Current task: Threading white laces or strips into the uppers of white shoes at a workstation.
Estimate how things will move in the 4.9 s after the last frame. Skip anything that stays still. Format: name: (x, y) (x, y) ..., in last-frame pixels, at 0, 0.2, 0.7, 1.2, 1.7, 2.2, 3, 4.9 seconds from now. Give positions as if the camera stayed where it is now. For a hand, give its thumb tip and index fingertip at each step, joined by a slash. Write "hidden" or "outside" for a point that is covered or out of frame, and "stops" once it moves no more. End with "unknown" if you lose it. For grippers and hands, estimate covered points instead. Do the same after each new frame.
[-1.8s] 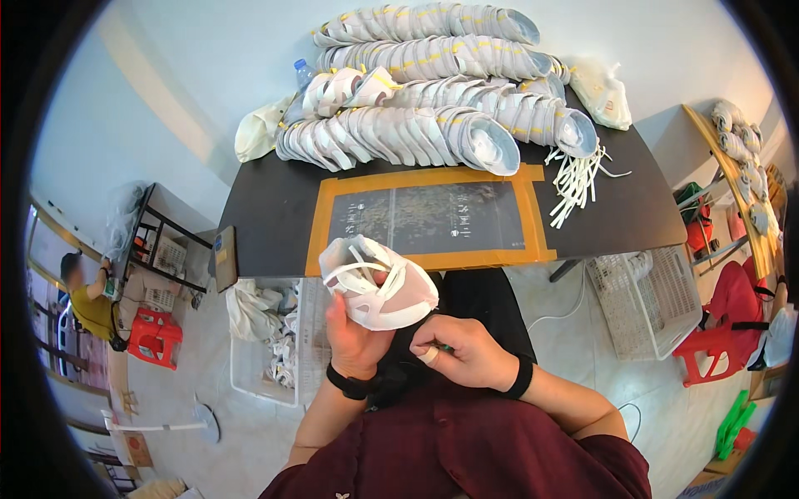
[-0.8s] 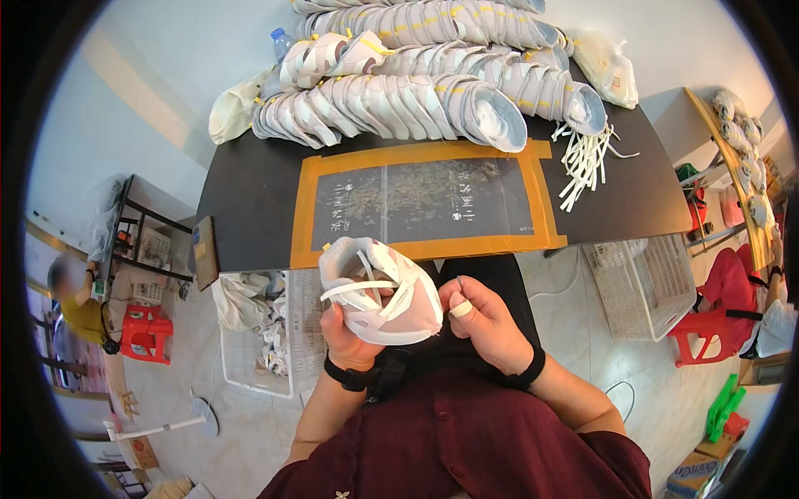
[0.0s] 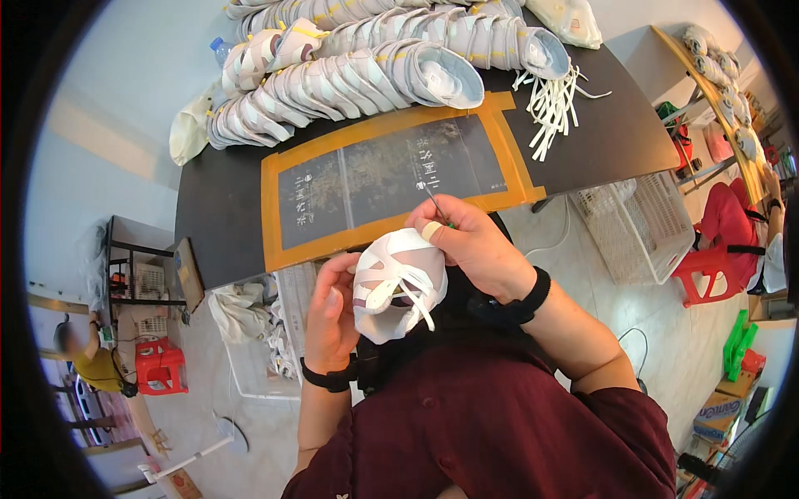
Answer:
white and pink laced shoe upper: (399, 284) (400, 286) (410, 303) (409, 301) (398, 292) (391, 285) (388, 285) (405, 287)
green-handled lacing awl: (444, 218) (441, 221) (429, 229) (437, 234) (486, 276) (480, 305) (471, 306) hidden
left hand: (332, 294)/(355, 255) (352, 291)/(363, 251) (387, 299)/(391, 263) (385, 303)/(393, 268) (377, 303)/(376, 262) (373, 303)/(363, 257) (374, 306)/(360, 260) (388, 293)/(382, 263)
right hand: (422, 224)/(415, 227) (419, 230)/(410, 230) (407, 239)/(398, 237) (413, 236)/(406, 235) (455, 282)/(452, 277) (452, 307)/(449, 297) (446, 310)/(441, 300) (448, 305)/(453, 294)

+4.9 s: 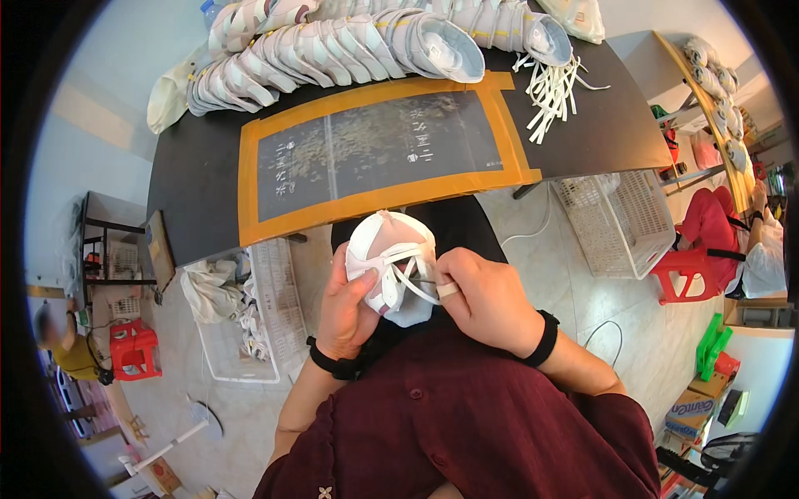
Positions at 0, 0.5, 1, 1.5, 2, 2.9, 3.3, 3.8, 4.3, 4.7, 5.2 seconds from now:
white and pink laced shoe upper: (392, 264) (394, 263) (401, 274) (403, 296) (396, 292) (397, 296) (394, 292) (381, 280) (388, 280) (390, 282) (400, 282)
green-handled lacing awl: hidden hidden hidden (433, 274) (427, 267) (432, 260) (424, 258) (441, 293) (451, 273) (454, 276) (459, 269)
left hand: (373, 271)/(367, 238) (379, 274)/(372, 241) (386, 275)/(385, 250) (401, 283)/(397, 269) (389, 276)/(386, 267) (384, 275)/(379, 269) (372, 277)/(371, 257) (352, 278)/(351, 255) (364, 283)/(361, 262) (356, 288)/(357, 252) (373, 279)/(378, 256)
right hand: (438, 286)/(444, 274) (444, 279)/(448, 274) (421, 276)/(423, 253) (421, 287)/(423, 280) (412, 278)/(420, 269) (429, 275)/(429, 279) (410, 273)/(404, 276) (415, 317)/(421, 297) (429, 283)/(433, 273) (429, 288)/(432, 277) (436, 281)/(436, 271)

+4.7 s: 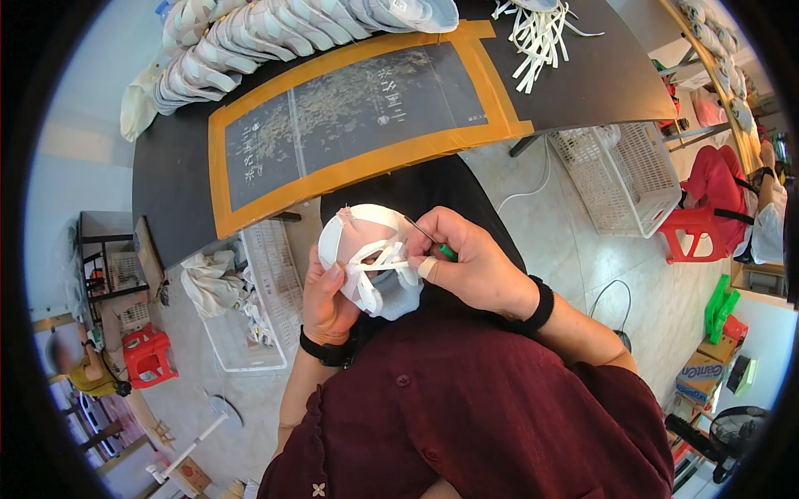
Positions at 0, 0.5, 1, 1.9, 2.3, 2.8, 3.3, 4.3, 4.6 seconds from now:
white and pink laced shoe upper: (372, 259) (384, 258) (383, 253) (388, 265) (387, 268) (385, 269) (375, 285) (362, 269) (359, 268)
green-handled lacing awl: (441, 247) (448, 239) hidden hidden (417, 268) (418, 270) (421, 269) (437, 256) (450, 250)
left hand: (336, 270)/(337, 229) (356, 256)/(361, 230) (359, 251)/(360, 233) (377, 258)/(385, 240) (377, 263)/(383, 245) (375, 270)/(381, 253) (360, 288)/(368, 253) (319, 271)/(334, 221) (319, 273)/(330, 220)
right hand: (415, 263)/(416, 250) (423, 254)/(423, 243) (413, 267)/(408, 251) (408, 265)/(407, 255) (407, 271)/(406, 257) (410, 279)/(406, 268) (407, 290)/(401, 290) (420, 277)/(416, 279) (429, 268)/(419, 269)

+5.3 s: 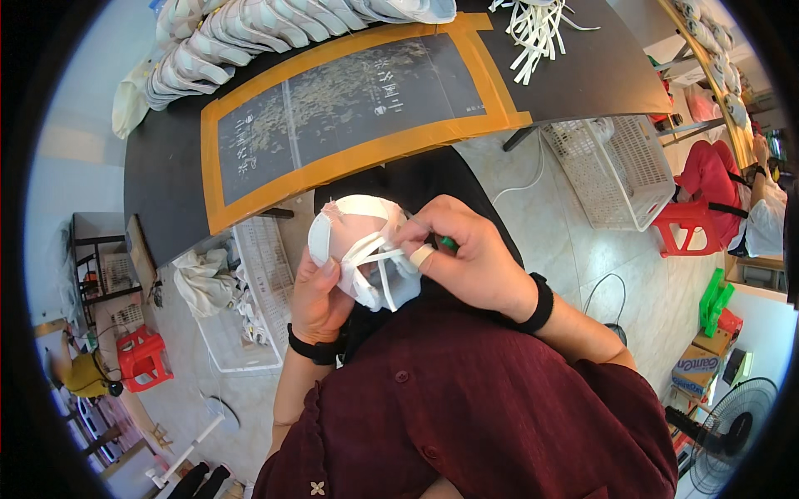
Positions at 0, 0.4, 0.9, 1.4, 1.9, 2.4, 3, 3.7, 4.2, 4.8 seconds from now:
white and pink laced shoe upper: (365, 252) (375, 246) (380, 251) (379, 258) (375, 258) (363, 261) (364, 255) (367, 251) (381, 218) (365, 217)
green-handled lacing awl: (442, 241) (423, 255) (430, 257) (425, 254) (420, 257) (454, 246) (451, 244) (464, 220) (441, 196) (433, 213)
left hand: (332, 265)/(335, 215) (360, 254)/(364, 224) (366, 259)/(370, 232) (379, 273)/(381, 251) (370, 276)/(374, 254) (337, 286)/(332, 234) (333, 278)/(326, 220) (333, 259)/(338, 215) (310, 249)/(296, 230) (357, 284)/(321, 246)
right hand: (416, 252)/(406, 242) (401, 262)/(392, 244) (401, 266)/(394, 255) (405, 273)/(402, 266) (402, 274)/(400, 261) (416, 262)/(421, 260) (422, 259)/(421, 255) (434, 223)/(429, 218) (409, 207)/(411, 211) (411, 208)/(403, 202)

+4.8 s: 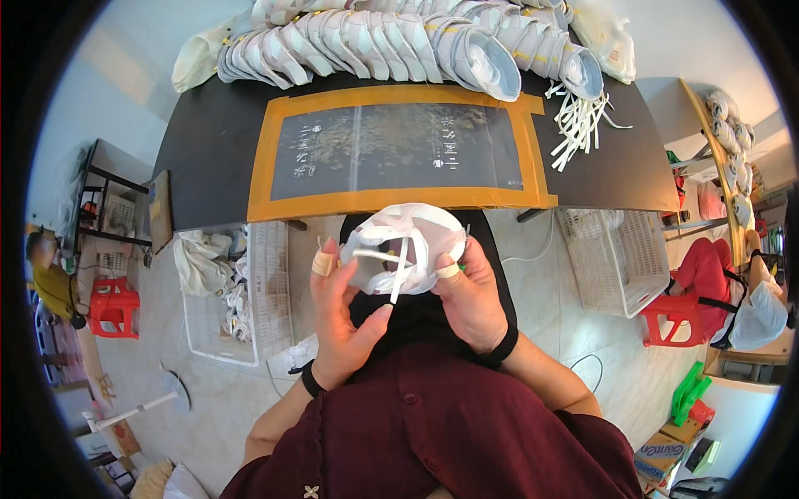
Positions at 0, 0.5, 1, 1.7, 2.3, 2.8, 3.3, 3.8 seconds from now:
white and pink laced shoe upper: (403, 249) (414, 280) (413, 274) (421, 299) (426, 293) (426, 296) (429, 311) (428, 303)
green-handled lacing awl: (462, 262) (458, 282) (465, 289) (457, 294) (461, 308) (461, 316) (454, 325) hidden
left hand: (377, 306)/(356, 264) (371, 296)/(375, 282) (372, 303)/(369, 285) (399, 299)/(411, 306) (404, 302)/(411, 300) (411, 306)/(412, 307) (409, 301)/(411, 302) (365, 277)/(386, 269)
right hand: (446, 253)/(439, 246) (430, 283)/(435, 279) (436, 295)/(440, 285) (430, 303)/(431, 288) (429, 318)/(423, 299) (433, 327)/(425, 311) (430, 339)/(422, 326) (456, 332)/(444, 315)

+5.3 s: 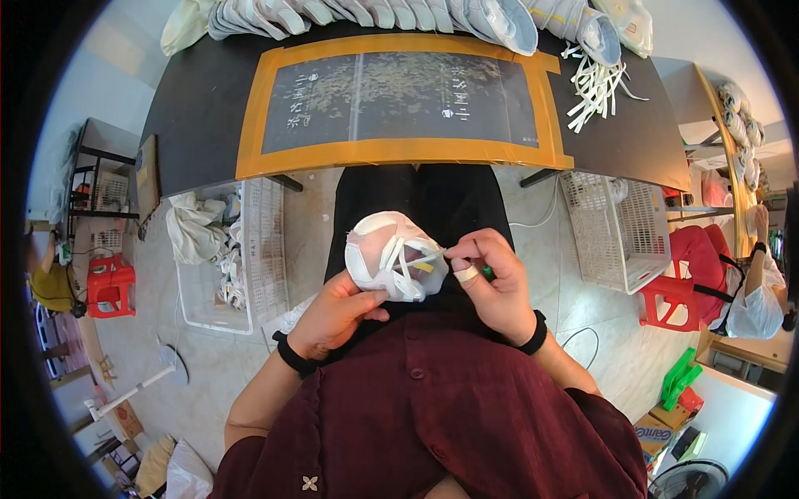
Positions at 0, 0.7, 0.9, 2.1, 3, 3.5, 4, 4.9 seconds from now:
white and pink laced shoe upper: (393, 256) (398, 259) (399, 260) (403, 254) (404, 263) (407, 256) (407, 249) (393, 147)
green-handled lacing awl: (484, 268) hidden hidden (463, 262) (451, 288) (451, 277) (446, 269) (459, 193)
left hand: (384, 293)/(392, 270) (382, 278)/(387, 263) (386, 278)/(392, 266) (384, 269)/(396, 257) (397, 286)/(405, 273) (404, 294)/(409, 262) (411, 283)/(411, 254) (399, 195)/(397, 158)
right hand: (455, 263)/(451, 254) (455, 258)/(444, 255) (455, 263)/(442, 260) (443, 266)/(448, 258) (436, 288)/(435, 280) (432, 285)/(433, 280) (431, 277)/(432, 271) (430, 200)/(427, 180)

